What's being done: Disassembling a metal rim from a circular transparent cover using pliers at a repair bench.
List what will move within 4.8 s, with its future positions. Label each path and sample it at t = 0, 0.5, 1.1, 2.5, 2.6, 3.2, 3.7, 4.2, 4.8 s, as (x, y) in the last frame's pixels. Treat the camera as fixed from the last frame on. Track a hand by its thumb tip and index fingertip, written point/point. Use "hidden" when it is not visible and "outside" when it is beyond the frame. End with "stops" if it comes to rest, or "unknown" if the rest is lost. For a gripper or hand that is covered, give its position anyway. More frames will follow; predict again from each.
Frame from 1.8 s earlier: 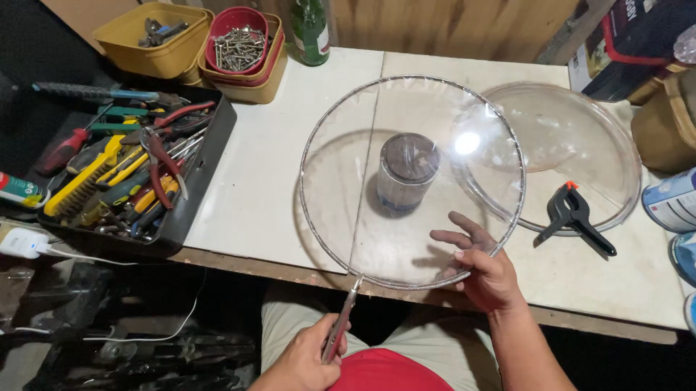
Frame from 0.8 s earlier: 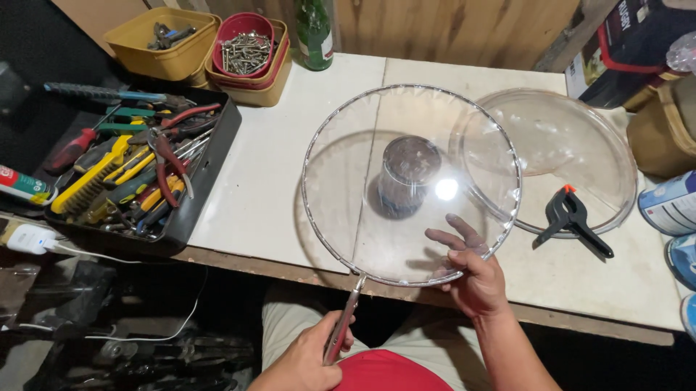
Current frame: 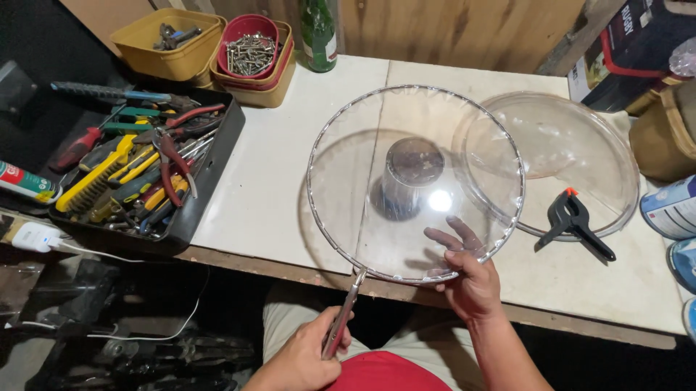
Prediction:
right hand: (446, 258)/(448, 224) (445, 254)/(446, 219) (436, 256)/(439, 221) (420, 257)/(431, 228) (419, 258)/(431, 229) (414, 257)/(426, 232) (438, 251)/(428, 235) (434, 251)/(425, 234) (428, 254)/(424, 235)

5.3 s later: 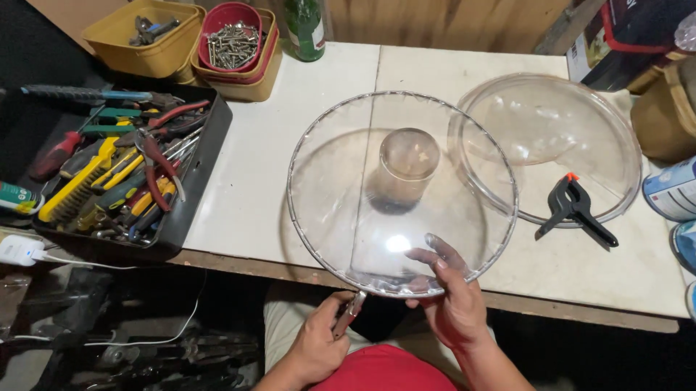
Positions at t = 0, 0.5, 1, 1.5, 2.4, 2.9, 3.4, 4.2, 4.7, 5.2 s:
round transparent cover with metal rim: (402, 193) (406, 198) (403, 194) (402, 194) (434, 170) (420, 170) (416, 171) (422, 168) (412, 170) (411, 171)
metal locking pliers: (348, 315) (359, 328) (366, 338) (364, 341) (356, 320) (318, 321) (347, 311) (346, 300) (337, 297) (339, 300)
left hand: (337, 334)/(358, 303) (356, 333)/(373, 293) (382, 335)/(376, 297) (371, 323)/(370, 305) (358, 330)/(361, 317) (323, 344)/(344, 313) (346, 371)/(364, 300) (341, 343)/(357, 317) (325, 336)/(342, 319) (320, 345)/(345, 318)
right hand: (438, 262)/(429, 240) (454, 280)/(437, 252) (473, 293)/(450, 256) (474, 301)/(450, 262) (476, 282)/(459, 243) (432, 240)/(427, 221) (429, 240)/(421, 228) (423, 241)/(418, 223) (428, 240)/(415, 226) (420, 243)/(410, 228)

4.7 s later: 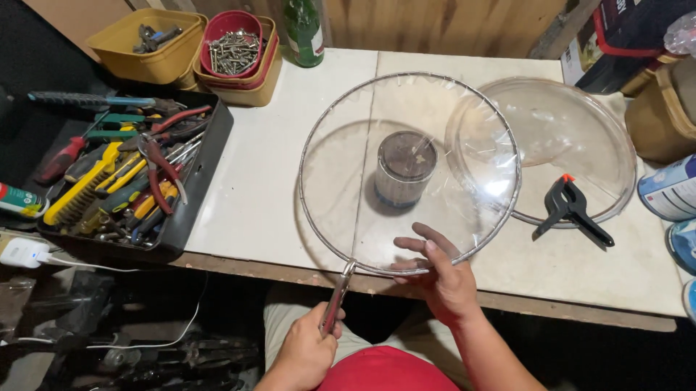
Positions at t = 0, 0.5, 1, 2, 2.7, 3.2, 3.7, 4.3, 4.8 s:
right hand: (427, 241)/(413, 228) (419, 245)/(408, 230) (416, 245)/(406, 230) (412, 247)/(404, 231) (443, 240)/(431, 226) (437, 244)/(426, 229) (430, 247)/(421, 232) (427, 248)/(418, 233) (423, 250)/(414, 233)

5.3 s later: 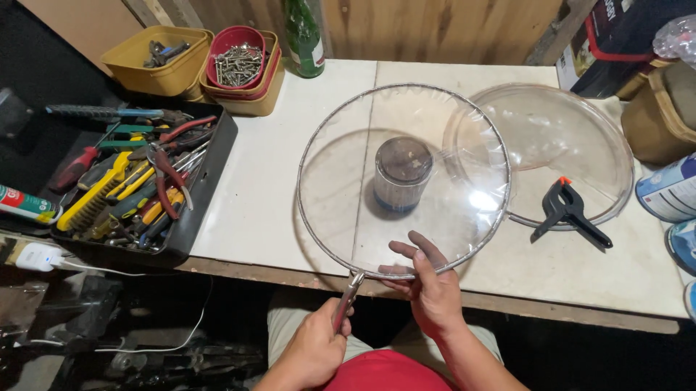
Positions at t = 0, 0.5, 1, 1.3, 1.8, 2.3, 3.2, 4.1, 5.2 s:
metal locking pliers: (347, 303) (341, 295) (339, 297) (339, 296) (339, 296) (343, 297) (343, 295) stops
left hand: (334, 336)/(351, 318) (327, 333)/(342, 314) (327, 332)/(342, 314) (328, 326)/(342, 315) (327, 328)/(343, 308) (327, 327)/(344, 311) (339, 316)/(345, 304) (330, 327)/(344, 311) (338, 312)/(343, 302)
right hand: (417, 252)/(409, 236) (426, 250)/(418, 236) (418, 252)/(411, 236) (413, 255)/(407, 238) (412, 255)/(406, 239) (408, 257)/(403, 239) (413, 254)/(396, 241) (403, 255)/(393, 239) (405, 256)/(393, 241)

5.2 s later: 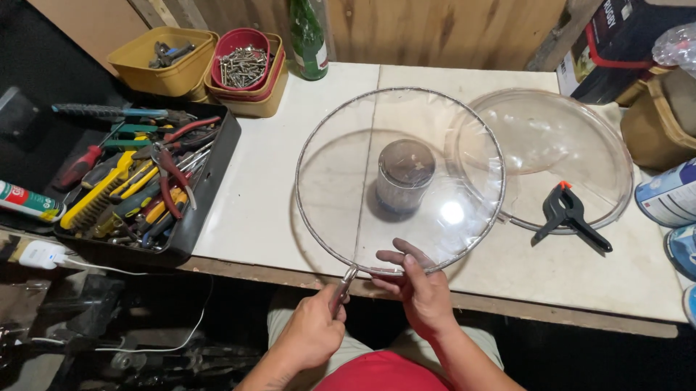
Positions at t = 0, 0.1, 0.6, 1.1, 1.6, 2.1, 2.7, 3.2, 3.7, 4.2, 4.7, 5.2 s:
metal locking pliers: (343, 291) (342, 291) (345, 293) (348, 295) (350, 296) (345, 297) (320, 330) (324, 339) (327, 333) (343, 327) (343, 321) (336, 314)
left hand: (339, 313)/(345, 303) (337, 311)/(344, 303) (341, 311)/(349, 305) (345, 315)/(352, 305) (348, 319)/(354, 309) (345, 317)/(352, 311) (320, 360)/(335, 339) (327, 386)/(339, 353) (326, 385)/(341, 345) (337, 385)/(356, 322) (337, 368)/(354, 331) (324, 352)/(346, 326)
right hand: (407, 257)/(394, 243) (405, 258)/(393, 244) (399, 261)/(390, 244) (396, 261)/(386, 244) (388, 264)/(381, 244) (429, 254)/(418, 231) (445, 225)/(442, 216) (446, 225)/(443, 215) (438, 229)/(444, 217) (439, 230)/(440, 218) (434, 232)/(437, 220) (460, 213)/(455, 210)

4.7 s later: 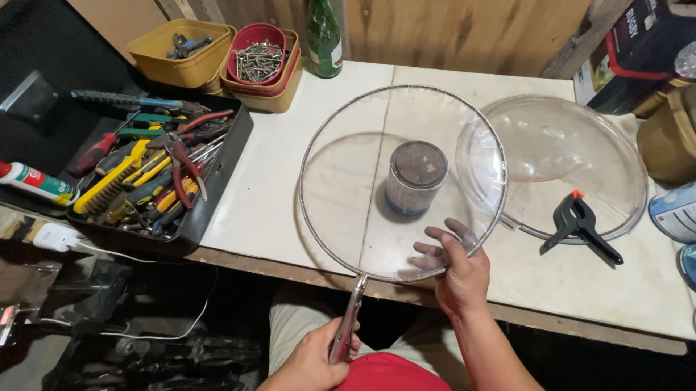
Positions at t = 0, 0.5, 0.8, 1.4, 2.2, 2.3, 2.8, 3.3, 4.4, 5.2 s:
left hand: (340, 366)/(359, 330) (328, 349)/(350, 324) (327, 349)/(346, 325) (327, 352)/(347, 324) (326, 353)/(348, 327) (332, 350)/(353, 320) (333, 357)/(354, 332) (328, 375)/(356, 328) (336, 357)/(353, 325) (336, 348)/(353, 322)
right hand: (444, 235)/(447, 224) (472, 218)/(466, 215) (467, 204)/(467, 198) (465, 211)/(470, 203) (461, 216)/(467, 208) (462, 215)/(466, 209) (458, 216)/(464, 210) (457, 218)/(463, 211) (462, 221)/(465, 214) (460, 222)/(464, 217)

